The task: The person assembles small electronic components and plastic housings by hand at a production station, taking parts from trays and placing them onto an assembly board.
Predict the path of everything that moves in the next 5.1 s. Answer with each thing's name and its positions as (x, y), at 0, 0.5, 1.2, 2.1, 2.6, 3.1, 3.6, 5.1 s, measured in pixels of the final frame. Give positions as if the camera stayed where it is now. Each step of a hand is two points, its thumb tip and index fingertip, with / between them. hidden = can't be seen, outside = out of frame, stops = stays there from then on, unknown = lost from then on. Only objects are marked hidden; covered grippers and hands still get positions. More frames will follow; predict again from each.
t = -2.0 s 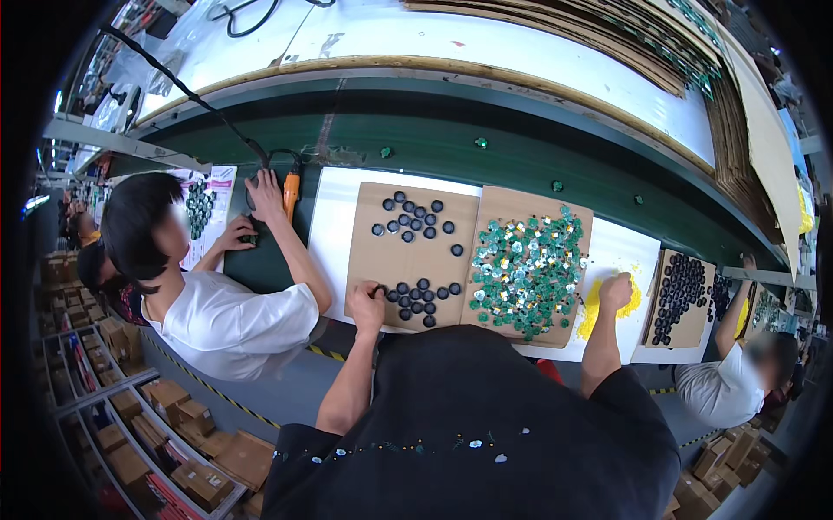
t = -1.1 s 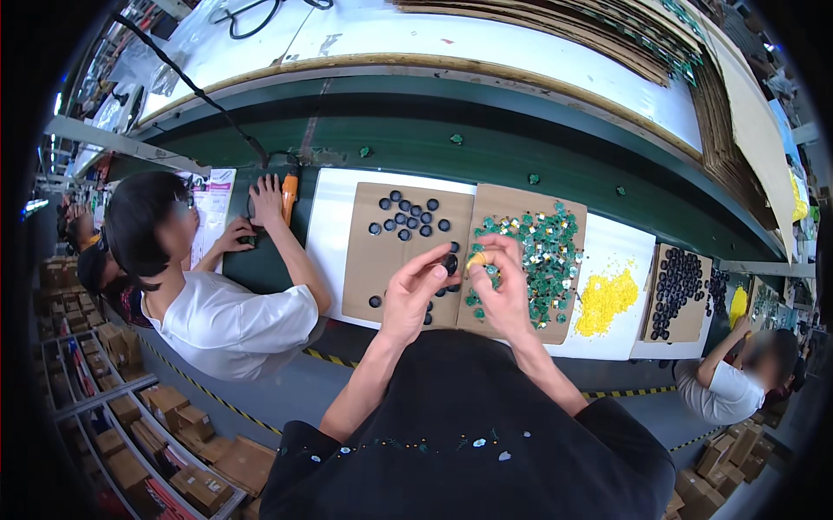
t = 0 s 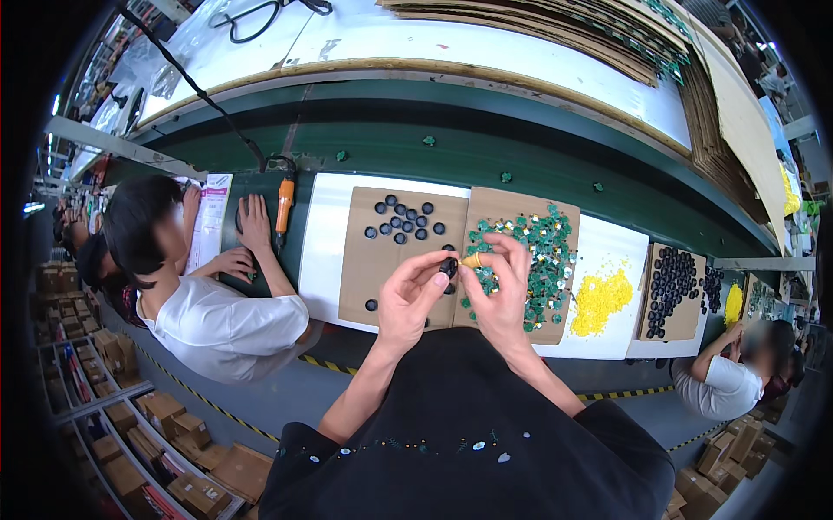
round black plastic housing: (449, 266) (452, 271) (458, 271) (437, 251) (459, 255) (458, 257) (463, 259) hidden
left hand: (444, 280)/(445, 255) (452, 288)/(455, 260) (459, 290)/(457, 262) (425, 256)/(431, 233) (455, 272)/(453, 240) (456, 275)/(452, 245) (459, 279)/(455, 249) (372, 312)/(369, 300)
right hand: (463, 272)/(470, 265) (456, 280)/(460, 276) (469, 273)/(468, 283) (527, 222)/(533, 215) (471, 257)/(474, 257) (469, 272)/(469, 270) (476, 276)/(475, 272) (604, 274)/(608, 272)

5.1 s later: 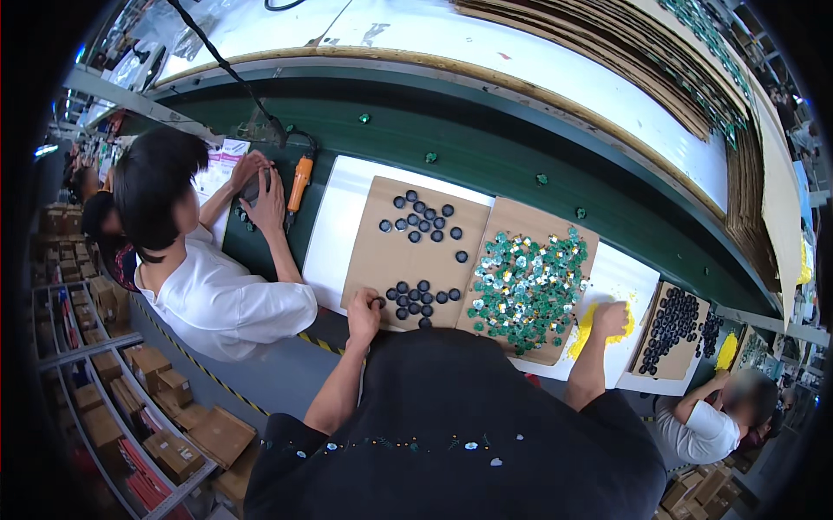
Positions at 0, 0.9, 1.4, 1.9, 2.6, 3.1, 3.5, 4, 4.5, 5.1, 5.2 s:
round black plastic housing: (377, 303) (455, 277) (466, 283) (473, 286) (479, 285) (475, 288) (463, 282) (433, 260) (459, 265) (474, 272) (474, 272)
small green circuit board: hidden hidden hidden hidden hidden hidden hidden hidden (520, 243) (480, 271) (479, 272)
left hand: (375, 304)/(373, 292) (447, 283)/(458, 264) (458, 294)/(464, 261) (466, 301)/(473, 271) (473, 303)/(476, 276) (472, 308)/(478, 281) (451, 284)/(460, 265) (422, 263)/(430, 238) (445, 275)/(454, 245) (471, 296)/(473, 263) (471, 294)/(472, 264)
right hand: (610, 303)/(613, 302) (520, 283)/(518, 274) (492, 290)/(495, 281) (484, 297)/(488, 290) (490, 290)/(484, 286) (489, 294)/(481, 288) (467, 298)/(471, 289) (526, 241)/(528, 231) (518, 252)/(519, 238) (487, 287)/(488, 278) (488, 288)/(490, 281)

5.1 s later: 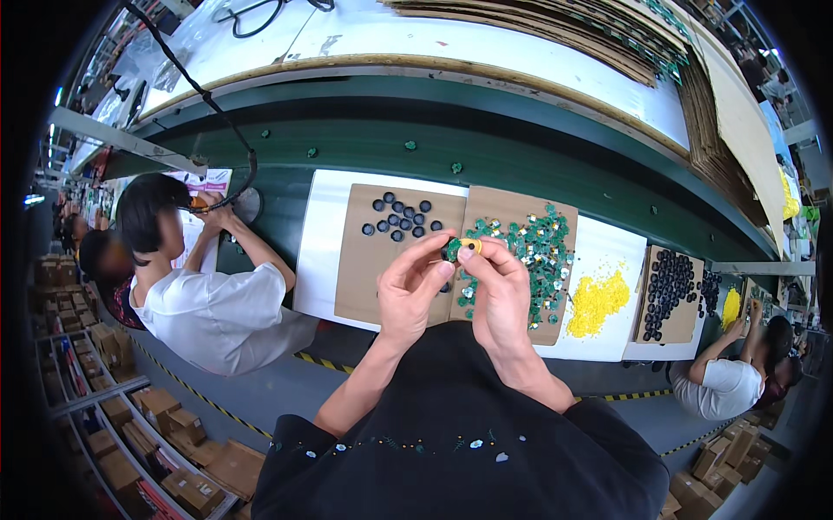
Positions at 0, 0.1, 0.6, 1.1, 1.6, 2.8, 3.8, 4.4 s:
round black plastic housing: (450, 250) (450, 250) (453, 254) (455, 256) (452, 256) (523, 180) hidden hidden
round black plastic housing: (382, 293) (382, 293) (382, 293) (382, 293) (382, 293) (385, 295) (375, 294) (442, 272)
small green circuit board: (454, 246) (453, 246) (454, 253) (455, 255) (454, 254) (523, 180) hidden hidden
left hand: (450, 271)/(446, 238) (449, 270)/(445, 240) (453, 273)/(448, 242) (452, 265)/(453, 245) (451, 263)/(451, 248) (391, 305)/(382, 286) (376, 296)/(377, 289) (430, 280)/(440, 261)
right hand: (463, 259)/(463, 251) (465, 260)/(465, 254) (463, 274)/(462, 268) (465, 257)/(469, 249) (468, 258)/(474, 251) (519, 182)/(523, 180) (609, 258)/(608, 260) (498, 261)/(498, 256)

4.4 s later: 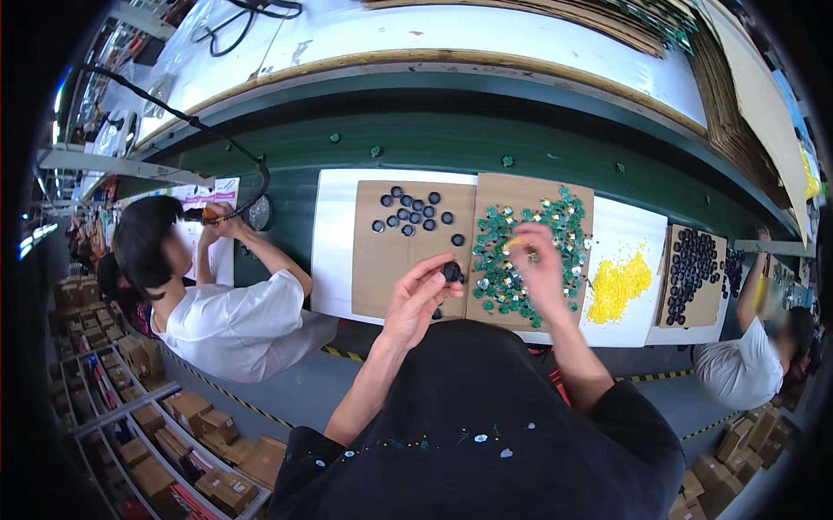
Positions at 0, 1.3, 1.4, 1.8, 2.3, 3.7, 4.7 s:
round black plastic housing: (452, 270) (468, 275) (461, 272) (418, 247) (433, 251) (448, 258) (559, 150)
small green circuit board: hidden hidden hidden hidden (496, 208) (452, 251) (549, 141)
left hand: (440, 278)/(450, 258) (455, 283)/(460, 264) (447, 277)/(455, 263) (403, 248)/(412, 230) (423, 254)/(431, 232) (456, 266)/(451, 239) (410, 303)/(402, 287)
right hand: (512, 253)/(511, 248) (462, 286)/(466, 276) (458, 286)/(461, 276) (513, 201)/(522, 202) (500, 207)/(503, 206) (472, 270)/(471, 261) (595, 183)/(600, 184)

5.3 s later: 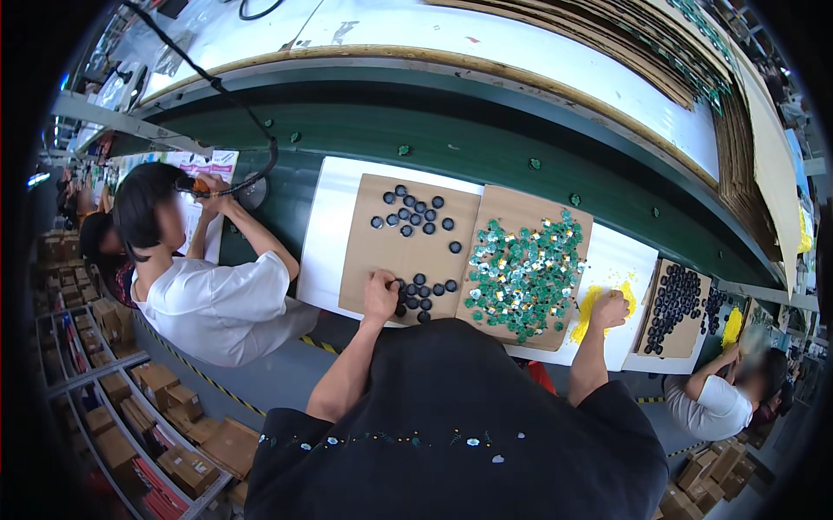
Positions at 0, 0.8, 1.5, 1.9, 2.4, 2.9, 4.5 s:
round black plastic housing: (393, 285) (423, 269) (455, 267) (459, 269) (463, 274) (470, 279) (452, 273)
tiny yellow plastic piece: hidden hidden (477, 263) (472, 258) (471, 269) (471, 280) hidden
left hand: (393, 283)/(390, 278) (415, 268)/(422, 259) (451, 276)/(460, 253) (454, 280)/(460, 253) (462, 292)/(468, 260) (462, 292)/(474, 270) (432, 250)/(437, 239)
right hand: (613, 295)/(610, 298) (613, 288)/(616, 292) (482, 273)/(482, 263) (478, 267)/(484, 259) (475, 278)/(476, 276) (480, 279)/(476, 286) (470, 246)/(469, 243)

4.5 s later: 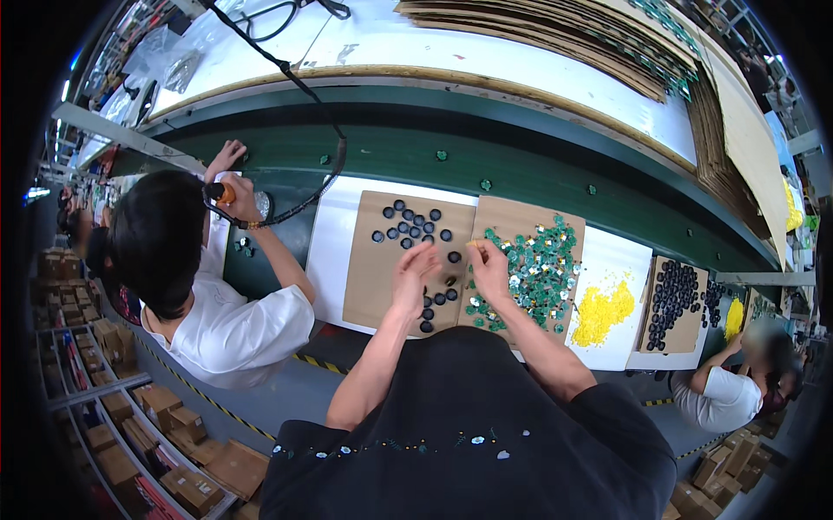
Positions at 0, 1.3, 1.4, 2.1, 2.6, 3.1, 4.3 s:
round black plastic housing: (450, 281) hidden hidden (457, 267) (437, 268) (431, 271) (436, 260)
left hand: (430, 259)/(434, 248) (401, 310)/(401, 298) (401, 309)/(400, 297) (452, 269)/(456, 252) (439, 273)/(439, 259) (427, 269)/(430, 256) (439, 261)/(442, 247)
right hand: (466, 254)/(465, 251) (420, 308)/(422, 303) (420, 307)/(421, 302) (464, 264)/(458, 258) (517, 231)/(512, 219) (516, 229)/(512, 222) (477, 255)/(478, 248)

